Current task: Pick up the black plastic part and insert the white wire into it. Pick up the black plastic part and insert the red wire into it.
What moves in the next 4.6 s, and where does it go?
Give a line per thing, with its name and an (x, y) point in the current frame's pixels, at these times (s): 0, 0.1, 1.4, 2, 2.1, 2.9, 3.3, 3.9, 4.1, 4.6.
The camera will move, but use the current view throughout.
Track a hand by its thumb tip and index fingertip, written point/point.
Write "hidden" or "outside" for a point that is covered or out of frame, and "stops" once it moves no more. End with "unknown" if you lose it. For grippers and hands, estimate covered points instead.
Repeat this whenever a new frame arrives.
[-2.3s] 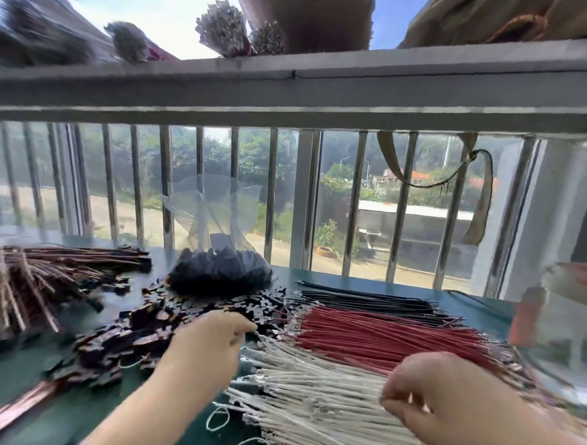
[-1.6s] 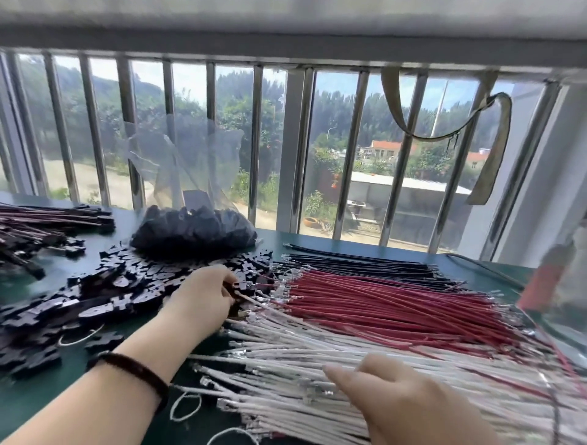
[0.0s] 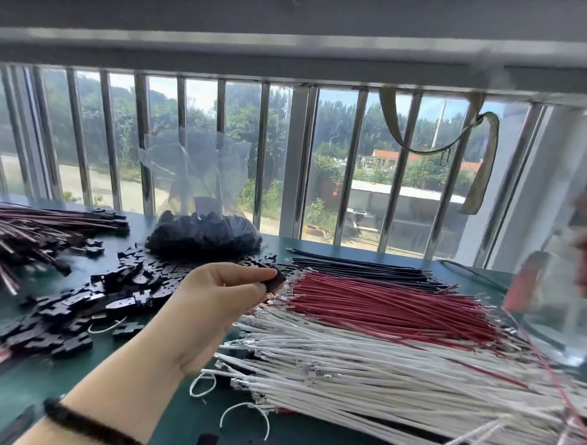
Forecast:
black plastic connector: hidden hidden (324, 331) (332, 340) (330, 336) (345, 318) (345, 324) (349, 330) (352, 336) (348, 346)
white wire: hidden hidden (411, 348) (347, 339) (341, 336) (450, 320) (443, 341) (438, 346) (379, 344) (377, 351)

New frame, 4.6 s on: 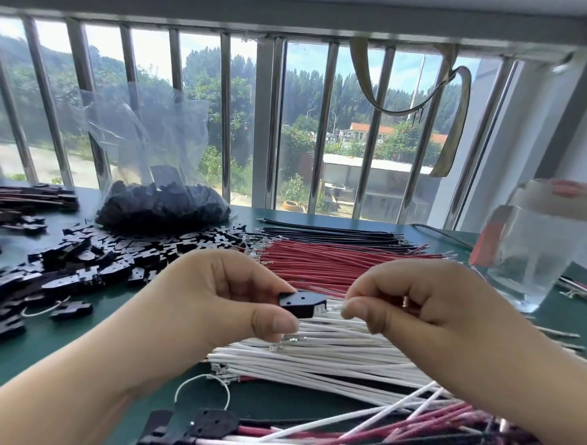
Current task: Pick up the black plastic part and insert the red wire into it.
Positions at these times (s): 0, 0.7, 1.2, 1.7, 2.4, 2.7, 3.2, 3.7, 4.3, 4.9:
black plastic connector: (303, 304) (301, 313) (297, 309) (305, 318) (276, 310) (244, 287) (243, 290) (249, 289) (246, 292) (244, 297)
white wire: (336, 306) (328, 320) (324, 311) (328, 324) (296, 315) (314, 309) (312, 308) (310, 307) (299, 310) (293, 313)
red wire: hidden hidden hidden hidden hidden hidden (328, 272) (324, 283) (328, 287) (278, 298)
left hand: (302, 372)/(297, 302) (290, 349)/(292, 332) (283, 348)/(282, 330) (302, 343)/(305, 317) (283, 329)/(287, 324) (244, 300)/(251, 299) (240, 303)/(249, 300) (257, 306)/(255, 301) (243, 309)/(250, 309) (245, 313)/(251, 315)
right hand: (341, 312)/(332, 307) (335, 320)/(344, 339) (323, 323)/(336, 332) (310, 327)/(349, 348) (285, 314)/(303, 330) (279, 273)/(280, 274) (287, 282)/(265, 270) (284, 290)/(270, 281) (283, 300)/(272, 289) (283, 302)/(280, 305)

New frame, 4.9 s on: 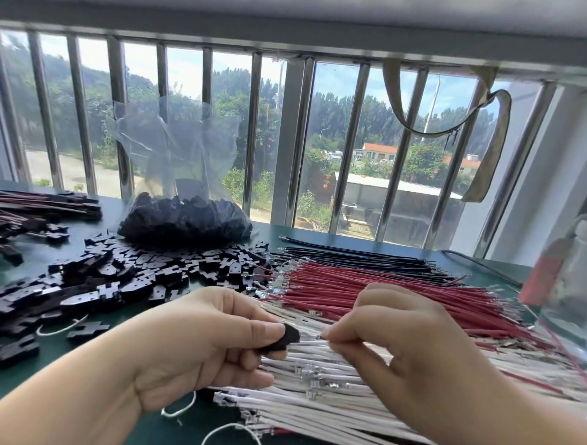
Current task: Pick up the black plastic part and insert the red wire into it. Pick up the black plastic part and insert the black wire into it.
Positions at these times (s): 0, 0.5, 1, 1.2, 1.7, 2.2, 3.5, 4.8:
black plastic connector: (286, 336) (289, 340) (294, 337) (298, 345) (262, 321) (269, 317) (298, 324) hidden
white wire: (344, 360) (345, 363) hidden hidden hidden (365, 339) (335, 343) hidden
red wire: (323, 339) (320, 339) (311, 342) (316, 355) (345, 341) (374, 328) (388, 339) hidden
black wire: hidden hidden hidden hidden (285, 251) (332, 158) (388, 326) hidden
left hand: (289, 357)/(292, 357) (301, 354)/(295, 353) (302, 331)/(306, 327) (309, 341)/(312, 334) (284, 323)/(282, 326) (284, 327)/(277, 312) (321, 334)/(306, 319) (232, 278)/(222, 300)
right hand: (328, 343)/(325, 347) (324, 338)/(320, 343) (301, 359)/(302, 343) (304, 355)/(319, 365) (280, 257)/(282, 254) (332, 158)/(324, 127) (323, 334)/(324, 328) (336, 418)/(299, 406)

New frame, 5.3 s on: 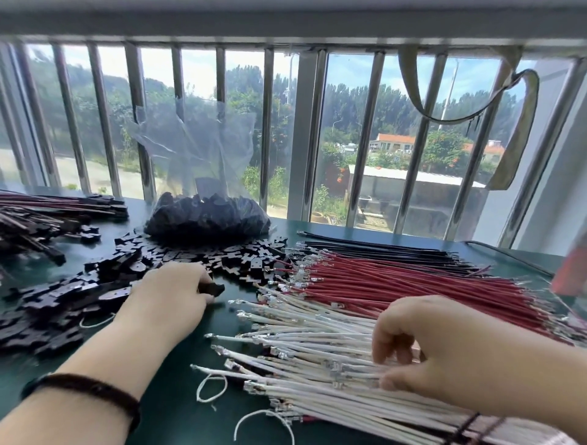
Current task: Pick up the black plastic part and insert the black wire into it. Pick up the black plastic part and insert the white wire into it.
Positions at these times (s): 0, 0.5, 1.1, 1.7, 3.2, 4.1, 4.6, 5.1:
black plastic connector: (211, 289) (275, 266) (272, 252) (296, 240) (304, 262) (318, 270) (322, 281) (326, 290)
white wire: hidden (388, 301) (349, 289) (360, 254) (400, 279) (354, 271) (357, 275) (358, 288)
left hand: (209, 289)/(209, 280) (283, 272)/(296, 255) (286, 265)/(282, 236) (309, 271)/(310, 229) (303, 285)/(322, 253) (314, 290)/(334, 259) unknown
right hand: (357, 381)/(374, 365) (391, 306)/(353, 297) (353, 295)/(323, 284) (355, 271)/(341, 252) (325, 299)/(343, 292) (373, 277)/(352, 284) (382, 271)/(353, 297) (369, 275)/(361, 312)

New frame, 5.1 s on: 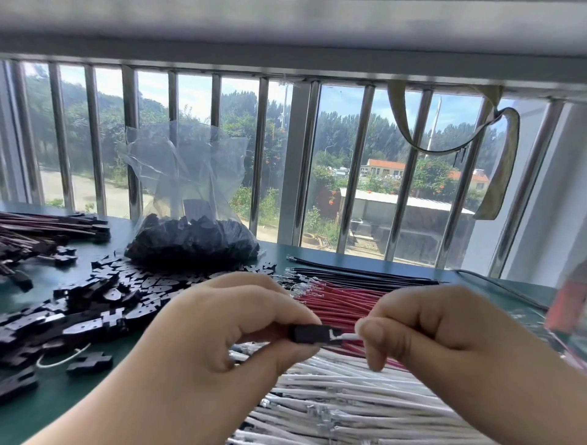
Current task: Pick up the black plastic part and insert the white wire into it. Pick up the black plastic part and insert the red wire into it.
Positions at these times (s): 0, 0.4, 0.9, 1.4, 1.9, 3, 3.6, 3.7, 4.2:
black plastic connector: (315, 334) (320, 314) (301, 354) (268, 360) (261, 347) (267, 342) (267, 345) (269, 349) (285, 346)
white wire: (349, 337) (336, 324) (319, 367) (374, 395) (360, 377) (302, 355) (306, 362) (307, 365) hidden
red wire: hidden hidden hidden (392, 328) (367, 304) (307, 342) (355, 352) (357, 352) (303, 347)
left hand: outside/(321, 379) (335, 357)/(323, 291) (314, 406)/(311, 381) (268, 388)/(272, 380) (259, 373)/(267, 363) (263, 377)/(270, 365) (268, 400)/(269, 367) (274, 399)/(273, 371) (285, 382)/(289, 369)
right hand: (361, 325)/(353, 363) (331, 341)/(336, 341) (332, 348)/(336, 398) (343, 326)/(332, 331) (361, 305)/(335, 291) (299, 345)/(285, 342) (298, 347)/(286, 363) (298, 348)/(287, 359) (291, 356)/(290, 353)

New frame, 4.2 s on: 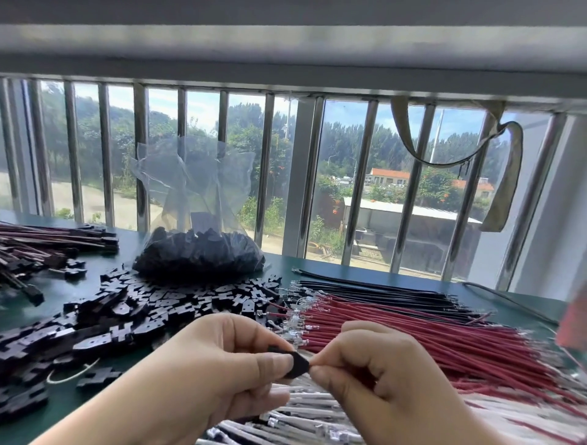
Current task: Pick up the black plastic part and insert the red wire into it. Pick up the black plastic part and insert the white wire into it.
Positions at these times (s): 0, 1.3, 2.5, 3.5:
black plastic connector: (294, 364) (267, 364) (276, 384) hidden
red wire: (312, 365) (363, 368) (354, 401) hidden
black wire: hidden (398, 260) (302, 389) hidden
left hand: (295, 402)/(298, 388) (267, 390)/(274, 361) outside/(286, 385) outside
right hand: (300, 374)/(299, 371) (349, 257)/(350, 266) (292, 402)/(294, 401) outside

